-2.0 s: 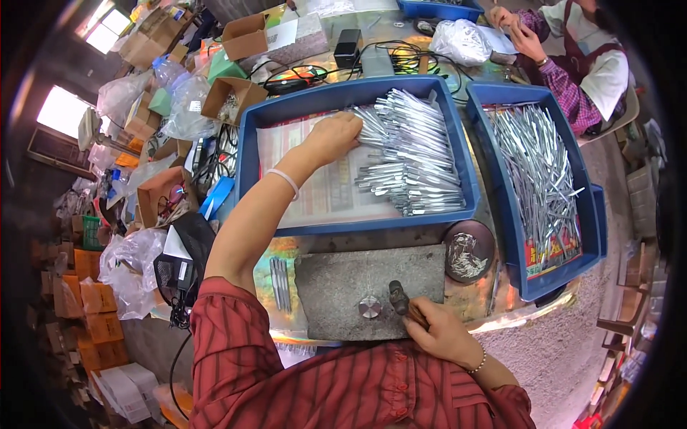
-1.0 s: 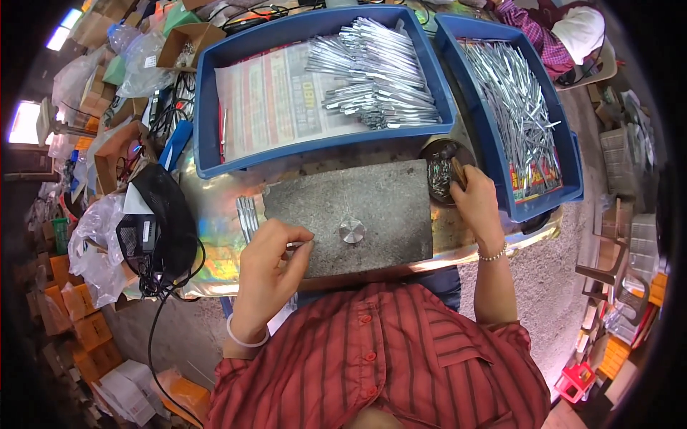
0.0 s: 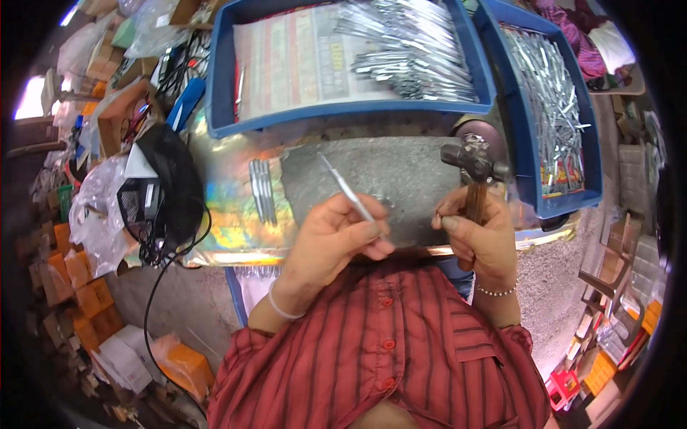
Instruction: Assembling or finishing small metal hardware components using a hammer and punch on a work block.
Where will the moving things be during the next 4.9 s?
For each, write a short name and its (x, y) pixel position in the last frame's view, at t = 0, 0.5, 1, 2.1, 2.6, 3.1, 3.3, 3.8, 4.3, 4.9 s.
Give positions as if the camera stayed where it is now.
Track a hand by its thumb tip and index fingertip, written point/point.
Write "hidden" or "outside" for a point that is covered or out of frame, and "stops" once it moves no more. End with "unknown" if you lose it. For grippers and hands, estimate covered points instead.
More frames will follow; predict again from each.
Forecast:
ball-peen hammer with wooden handle: (476, 191) (413, 210) (420, 211) (409, 200) (433, 207) (435, 205) (434, 206) (432, 207) (433, 211) (355, 262)
slim silver metal compass leg: (351, 196) (344, 210) (336, 226) (325, 201) (334, 206) (331, 199) (335, 204) (376, 240) (375, 232) (389, 221)
tiny metal pin: (438, 218) (388, 242) (387, 247) hidden hidden hidden hidden hidden hidden hidden
left hand: (371, 222)/(373, 212) (363, 228)/(370, 221) (368, 244)/(369, 236) (359, 213)/(358, 207) (364, 212)/(365, 208) (364, 210)/(366, 207) (365, 211)/(367, 209) (367, 222)/(377, 213) (363, 218)/(381, 209) (375, 223)/(382, 219)
right hand: (448, 221)/(451, 208) (397, 245)/(403, 226) (396, 246)/(398, 225) (408, 222)/(412, 199) (416, 227)/(419, 211) (416, 227)/(419, 211) (415, 227)/(419, 211) (415, 226)/(418, 211) (413, 230)/(417, 211) (405, 248)/(400, 222)

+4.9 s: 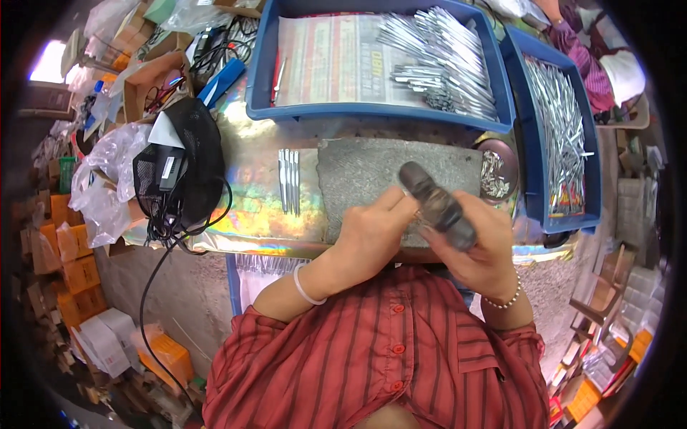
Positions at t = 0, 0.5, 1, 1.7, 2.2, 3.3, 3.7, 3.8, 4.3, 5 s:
ball-peen hammer with wooden handle: (442, 217) (498, 250) (467, 257) (462, 251) (465, 196) (455, 193) stops
slim silver metal compass leg: (416, 218) (421, 215) (423, 216) (423, 210) (347, 164) (411, 196) (417, 228) (418, 227) (426, 232) (422, 239)
silver compass leg with screw clamp: (514, 218) (514, 218) (514, 218) (514, 218) (514, 218) (519, 261) (443, 245) (433, 246) (437, 231) (432, 242)
left hand: (403, 219)/(411, 215) (401, 213)/(412, 206) (402, 214)/(412, 207) (403, 210)/(413, 205) (362, 184)/(372, 175) (408, 217)/(416, 209) (408, 241)/(419, 225) (405, 242)/(416, 226) (414, 245)/(418, 234) (416, 257)/(413, 248)
right hand: (438, 239)/(440, 211) (497, 278)/(507, 230) (480, 277)/(487, 230) (492, 294)/(482, 265) (475, 228)/(480, 200) (521, 255)/(521, 249) (451, 233)/(451, 220) (443, 233)/(443, 217) (424, 235)/(434, 222) (424, 243)/(431, 232)

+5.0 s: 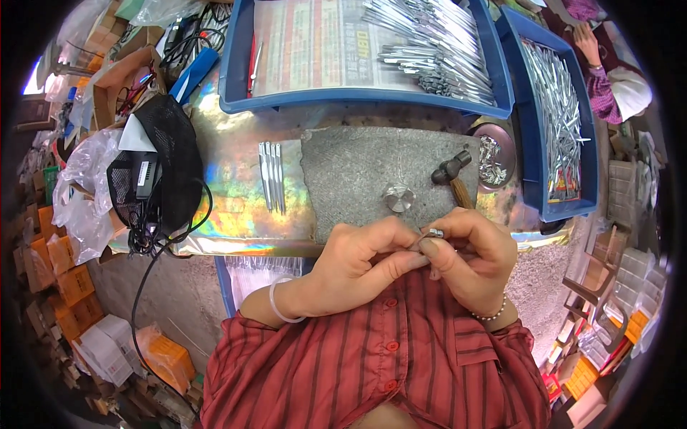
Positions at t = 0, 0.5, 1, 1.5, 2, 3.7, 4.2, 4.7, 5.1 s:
ball-peen hammer with wooden handle: (457, 186) (457, 186) (457, 186) (457, 186) (457, 186) (459, 221) (520, 184) (510, 197) (508, 198)
slim silver metal compass leg: (423, 238) (422, 246) (428, 256) (425, 219) (341, 202) (408, 212) (378, 179) (372, 188) (367, 179)
silver compass leg with screw clamp: (435, 242) (423, 254) (431, 264) (481, 246) (519, 185) hidden hidden hidden hidden
left hand: (417, 258)/(413, 248) (439, 234)/(426, 233) (447, 245)/(432, 243) (426, 234)/(423, 225) (359, 209)/(355, 206) (397, 213)/(403, 206) (394, 195)/(398, 195) stops
right hand: (427, 244)/(434, 232) (443, 189)/(448, 201) (450, 202)/(453, 212) (515, 198)/(508, 202) (519, 182)/(524, 173) (426, 244)/(434, 217) (485, 210)/(483, 198) (478, 228)/(477, 211) (476, 230)/(474, 212)

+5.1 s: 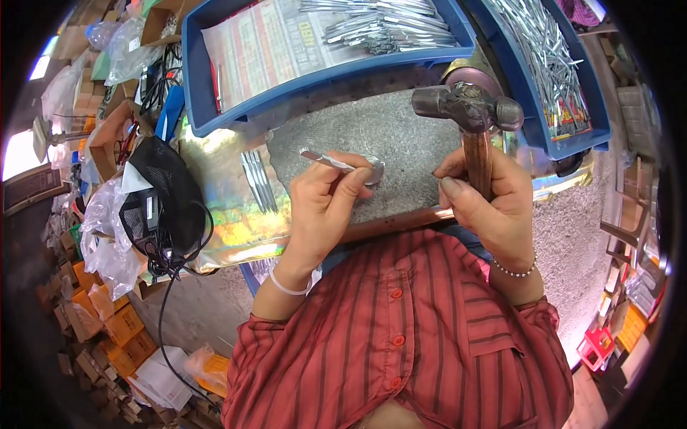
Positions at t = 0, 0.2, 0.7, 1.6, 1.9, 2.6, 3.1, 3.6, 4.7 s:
ball-peen hammer with wooden handle: (476, 139) (475, 139) (471, 138) (434, 156) (426, 177) (559, 286) (438, 156) (425, 147) (425, 147)
slim silver metal compass leg: (332, 162) (338, 165) (328, 156) (384, 191) (391, 183) (396, 183) (261, 163) (319, 152) (422, 209)
silver compass leg with screw clamp: hidden hidden hidden hidden hidden hidden hidden (514, 143) (434, 234)
left hand: (363, 172)/(366, 172) (365, 173)/(367, 174) (361, 169)/(366, 173) (366, 186)/(379, 174) (373, 185)/(374, 182) (382, 182)/(376, 181) (310, 189)/(320, 172) (338, 169)/(349, 155) (403, 222)/(417, 209)
right hand: (450, 186)/(444, 167) (448, 185)/(442, 166) (445, 186)/(440, 169) (405, 218)/(407, 186) (404, 233)/(402, 194) (474, 341)/(450, 352) (458, 188)/(453, 146) (519, 147)/(525, 126) (439, 227)/(437, 206)

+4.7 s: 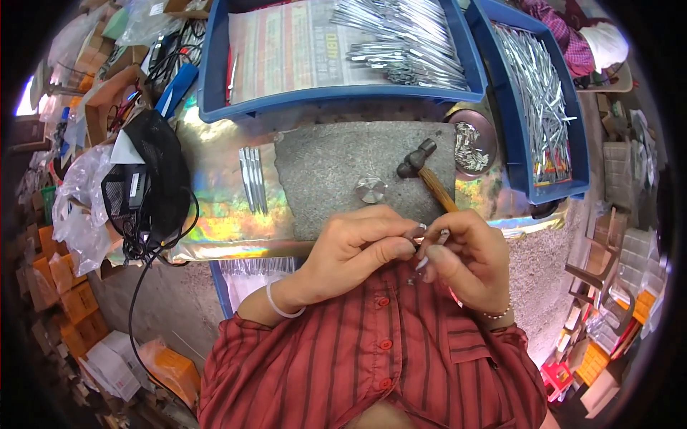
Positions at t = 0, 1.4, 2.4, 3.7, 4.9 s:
slim silver metal compass leg: (419, 233) (392, 247) (427, 252) (347, 215) (329, 215)
silver compass leg with screw clamp: (428, 256) (404, 248) (434, 253) (497, 163) hidden
left hand: (401, 243)/(414, 233) (404, 230)/(396, 223) (448, 227)/(437, 231) (345, 210)/(333, 199) (334, 227)/(331, 220)
right hand: (433, 251)/(434, 232) (406, 198)/(415, 209) (443, 199)/(447, 210) (502, 166)/(508, 153) (317, 186)/(323, 183)

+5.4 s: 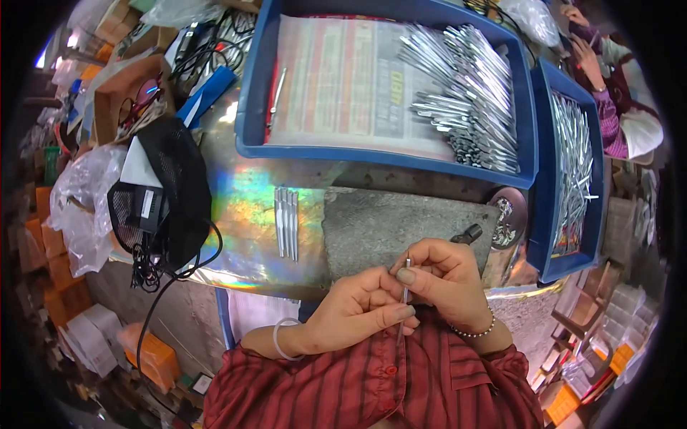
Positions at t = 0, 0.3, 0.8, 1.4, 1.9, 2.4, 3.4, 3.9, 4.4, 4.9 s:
ball-peen hammer with wooden handle: (468, 237) (468, 237) (468, 237) (468, 237) (468, 237) (468, 237) (468, 237) (468, 237) (466, 258) (463, 257)
slim silver metal compass leg: (405, 295) (415, 299) (416, 310) (410, 311) (400, 320) (389, 332) (361, 332) (269, 277) (280, 221) (273, 231)
left hand: (400, 311)/(400, 301) (409, 304)/(418, 299) (417, 317)/(420, 308) (410, 319)/(419, 314) (402, 332)/(407, 323) (392, 347)/(383, 332) (361, 337)/(367, 324) (260, 271)/(268, 260) (286, 215)/(273, 197) (410, 61)/(411, 50)
right hand: (404, 275)/(401, 270) (423, 273)/(412, 270) (429, 280)/(413, 279) (414, 290)/(415, 286) (405, 298)/(403, 294) (400, 306)/(393, 304) (372, 304)/(375, 304) (394, 307)/(391, 285) (475, 276)/(485, 258) (465, 269)/(474, 248)

